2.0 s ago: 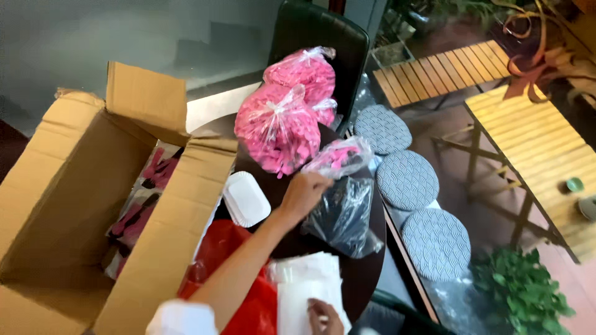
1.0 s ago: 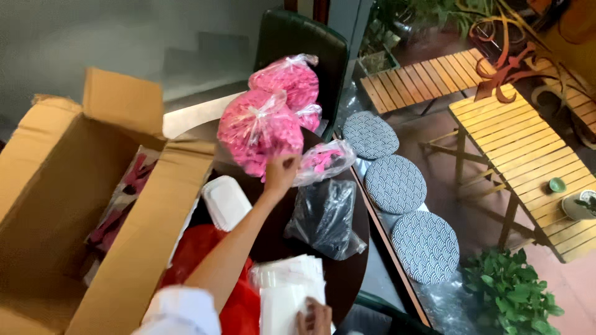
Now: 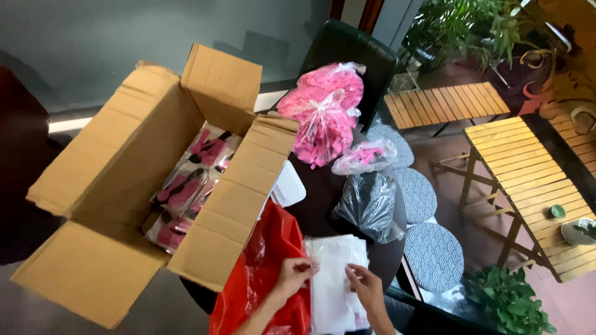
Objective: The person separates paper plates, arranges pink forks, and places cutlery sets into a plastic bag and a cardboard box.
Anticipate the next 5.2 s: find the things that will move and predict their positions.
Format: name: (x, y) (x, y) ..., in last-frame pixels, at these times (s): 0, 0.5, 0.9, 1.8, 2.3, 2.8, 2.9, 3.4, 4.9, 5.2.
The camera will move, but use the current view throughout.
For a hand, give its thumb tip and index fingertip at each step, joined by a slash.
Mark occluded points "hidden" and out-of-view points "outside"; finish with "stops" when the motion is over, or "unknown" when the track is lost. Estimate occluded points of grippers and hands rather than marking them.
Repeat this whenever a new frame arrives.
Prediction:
clear packet of paper plates and pink cutlery: (332, 292) (331, 292) (330, 292) outside (334, 280) (333, 278) (333, 276) (335, 274) (336, 303) (336, 301)
left hand: (318, 267)/(317, 263) (321, 261)/(323, 255) (320, 258)/(321, 253) (330, 305)/(336, 294) (327, 244)/(329, 240) (324, 239)/(326, 237) (323, 238)/(324, 238) (321, 238)/(322, 240) (318, 281)/(325, 275) (318, 280)/(325, 274)
right hand: (348, 268)/(348, 265) (351, 268)/(351, 264) (352, 263)/(352, 259) outside/(377, 333) (357, 252)/(356, 247) (353, 249)/(352, 243) (355, 246)/(351, 241) (362, 250)/(354, 246) (367, 290)/(357, 277) (369, 288)/(356, 277)

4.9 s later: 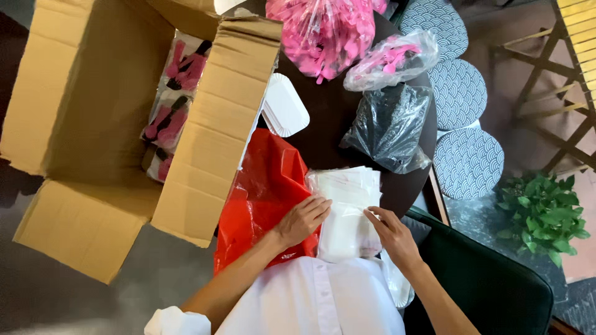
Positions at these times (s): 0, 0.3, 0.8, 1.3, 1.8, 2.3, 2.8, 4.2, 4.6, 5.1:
clear packet of paper plates and pink cutlery: (344, 232) (344, 230) (343, 230) (345, 230) (344, 234) (346, 226) (337, 231) (324, 205) (295, 201) (291, 213)
left hand: (322, 216)/(330, 210) (323, 215)/(331, 209) (324, 215)/(330, 209) (319, 214)/(321, 208) (329, 209)/(328, 202) (327, 201)/(325, 193) (313, 196)/(316, 189) (293, 202)/(309, 201) (264, 210)/(279, 204) (250, 247)/(263, 242)
right hand: (377, 224)/(366, 212) (379, 223)/(365, 212) (378, 221)/(366, 220) (381, 230)/(377, 222) (374, 213)/(374, 209) (385, 209)/(383, 206) (376, 207)/(374, 204) (314, 230)/(305, 225) (325, 224)/(352, 201) (330, 225)/(329, 216)

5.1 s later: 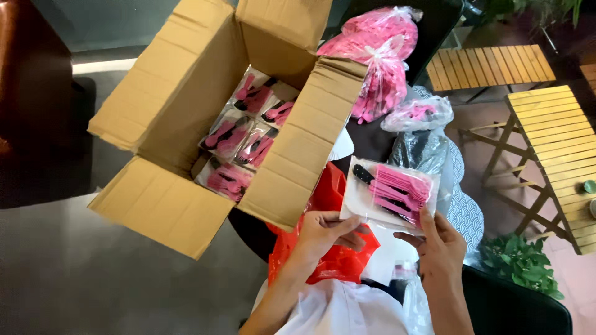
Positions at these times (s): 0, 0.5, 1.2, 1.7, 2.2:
clear packet of paper plates and pink cutlery: (390, 196) (400, 202) (410, 215) (405, 224) (411, 224)
left hand: (360, 220)/(364, 221) (367, 227)/(366, 226) (369, 227)/(368, 232) (363, 251)/(363, 251) (358, 241)/(358, 234)
right hand: (423, 209)/(415, 206) (428, 224)/(425, 214) (436, 239)/(434, 228) (434, 245)/(435, 233) (443, 242)/(441, 229)

